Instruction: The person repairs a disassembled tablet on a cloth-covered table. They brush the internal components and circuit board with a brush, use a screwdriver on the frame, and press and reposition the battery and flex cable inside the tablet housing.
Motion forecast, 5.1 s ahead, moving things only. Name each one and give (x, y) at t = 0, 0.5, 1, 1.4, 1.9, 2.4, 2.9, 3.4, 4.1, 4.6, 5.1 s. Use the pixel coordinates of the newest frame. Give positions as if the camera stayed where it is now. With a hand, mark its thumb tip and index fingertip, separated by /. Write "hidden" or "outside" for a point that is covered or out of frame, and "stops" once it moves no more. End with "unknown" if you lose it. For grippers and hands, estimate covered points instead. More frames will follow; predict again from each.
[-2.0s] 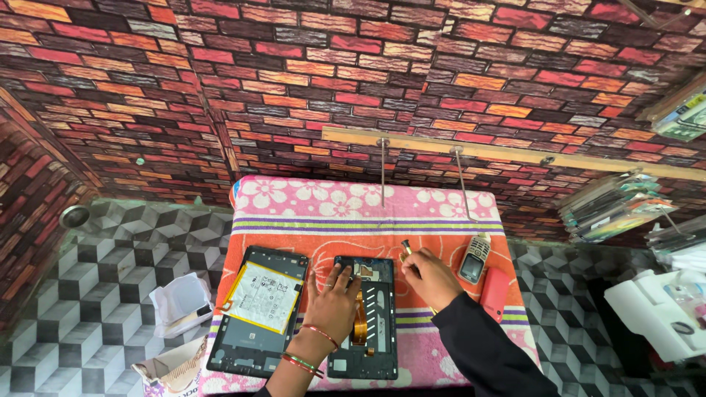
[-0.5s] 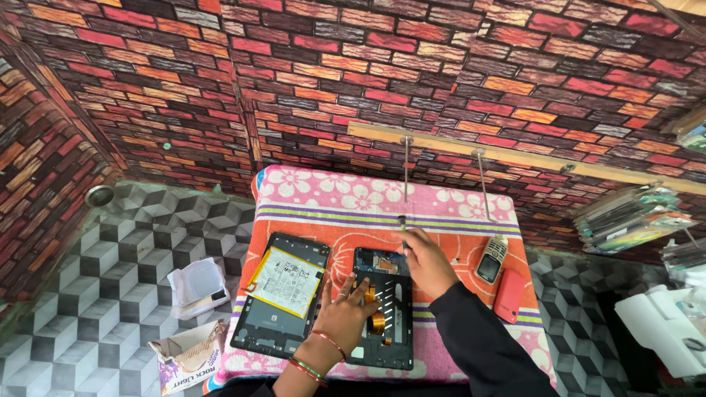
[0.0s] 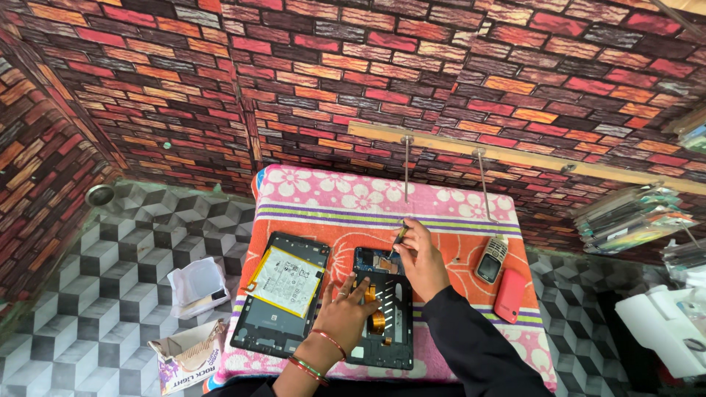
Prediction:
small black and yellow screwdriver: (397, 240) (398, 241) (397, 245) (397, 243) (397, 241) (395, 240) (394, 239) (397, 241) (394, 240) (397, 243) (377, 250)
right hand: (398, 247)/(406, 221) (397, 248)/(406, 222) (387, 251)/(405, 231) (391, 250)/(408, 232) (392, 248)/(406, 228) (392, 250)/(401, 229) (394, 251)/(405, 225) (391, 250)/(406, 230) (392, 251)/(403, 224) (387, 249)/(407, 227) (379, 258)/(371, 240)

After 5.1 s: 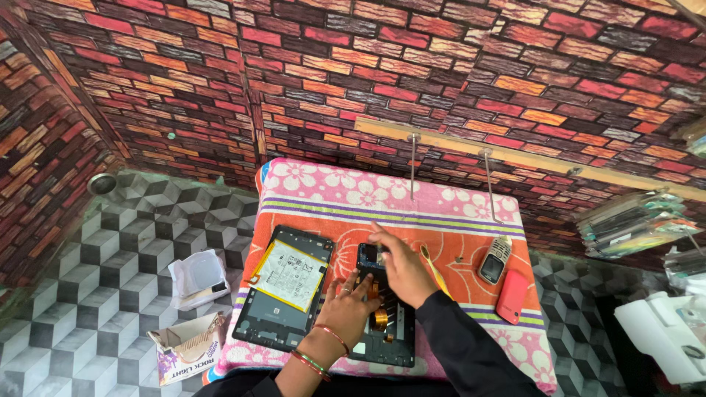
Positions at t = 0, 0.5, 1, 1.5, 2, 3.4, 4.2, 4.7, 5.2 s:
small black and yellow screwdriver: (379, 247) (408, 238) (402, 242) (402, 239) (400, 238) (435, 255) (436, 252) (444, 264) (444, 264)
black tablet frame with circuit board and orange flex cable: (385, 304) (383, 305) (382, 305) (382, 304) (382, 305) (371, 304) (366, 289) (368, 290) (373, 292)
left hand: (361, 313)/(377, 302) (362, 311)/(378, 301) (360, 311)/(376, 302) (360, 311)/(376, 301) (359, 311)/(375, 301) (351, 295)/(362, 284) (323, 339)/(325, 304) (358, 341)/(354, 316) (363, 341)/(358, 325)
right hand: (382, 256)/(374, 237) (402, 244)/(427, 224) (395, 249)/(416, 232) (400, 246)/(414, 225) (399, 245)/(412, 222) (427, 270)/(432, 272) (425, 258)/(431, 257) (395, 349)/(399, 344) (385, 348)/(387, 342)

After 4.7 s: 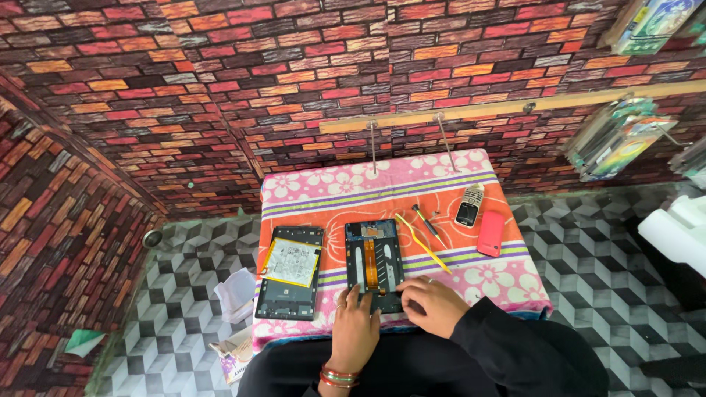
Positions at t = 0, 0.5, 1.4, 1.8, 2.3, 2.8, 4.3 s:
black tablet frame with circuit board and orange flex cable: (375, 267) (380, 268) (384, 280) (384, 286) (387, 288) (389, 293) (392, 293)
left hand: (376, 312)/(368, 292) (380, 311)/(373, 299) (382, 302)/(368, 279) (380, 300)/(363, 279) (387, 303)/(383, 275) (389, 309)/(385, 279) (391, 311)/(389, 282)
right hand: (408, 311)/(410, 305) (399, 311)/(399, 306) (400, 312)/(403, 308) (398, 320)/(401, 315) (417, 246)/(419, 244) (409, 240)/(410, 239) (389, 250)/(390, 248)

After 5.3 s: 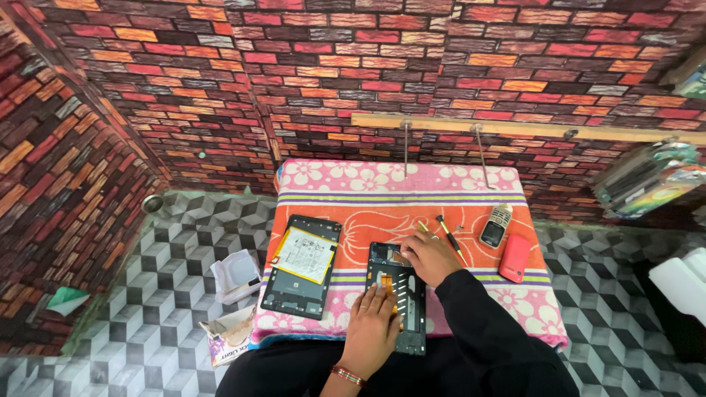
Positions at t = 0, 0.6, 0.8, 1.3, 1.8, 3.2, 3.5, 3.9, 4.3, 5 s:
left hand: (399, 319)/(392, 296) (406, 363)/(399, 296) (406, 360)/(400, 297) (407, 361)/(401, 300) (408, 361)/(403, 300) (408, 361)/(402, 301) stops
right hand: (405, 253)/(407, 250) (401, 255)/(401, 254) (396, 251)/(396, 251) (390, 243)/(390, 243) (395, 243)/(395, 243) (394, 245)/(393, 245) (395, 243)/(392, 243) (413, 230)/(411, 225) (419, 237)/(417, 231) (394, 244)/(397, 242)

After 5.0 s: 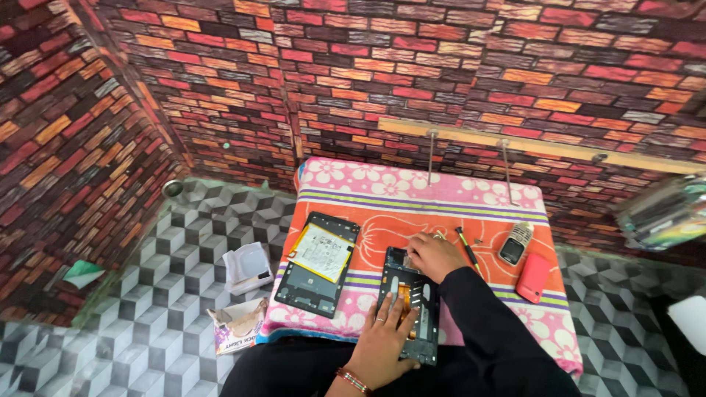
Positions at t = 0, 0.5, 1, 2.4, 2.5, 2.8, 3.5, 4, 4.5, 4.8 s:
left hand: (417, 368)/(415, 309) (414, 365)/(411, 311) (420, 355)/(411, 307) (417, 299)/(406, 290) stops

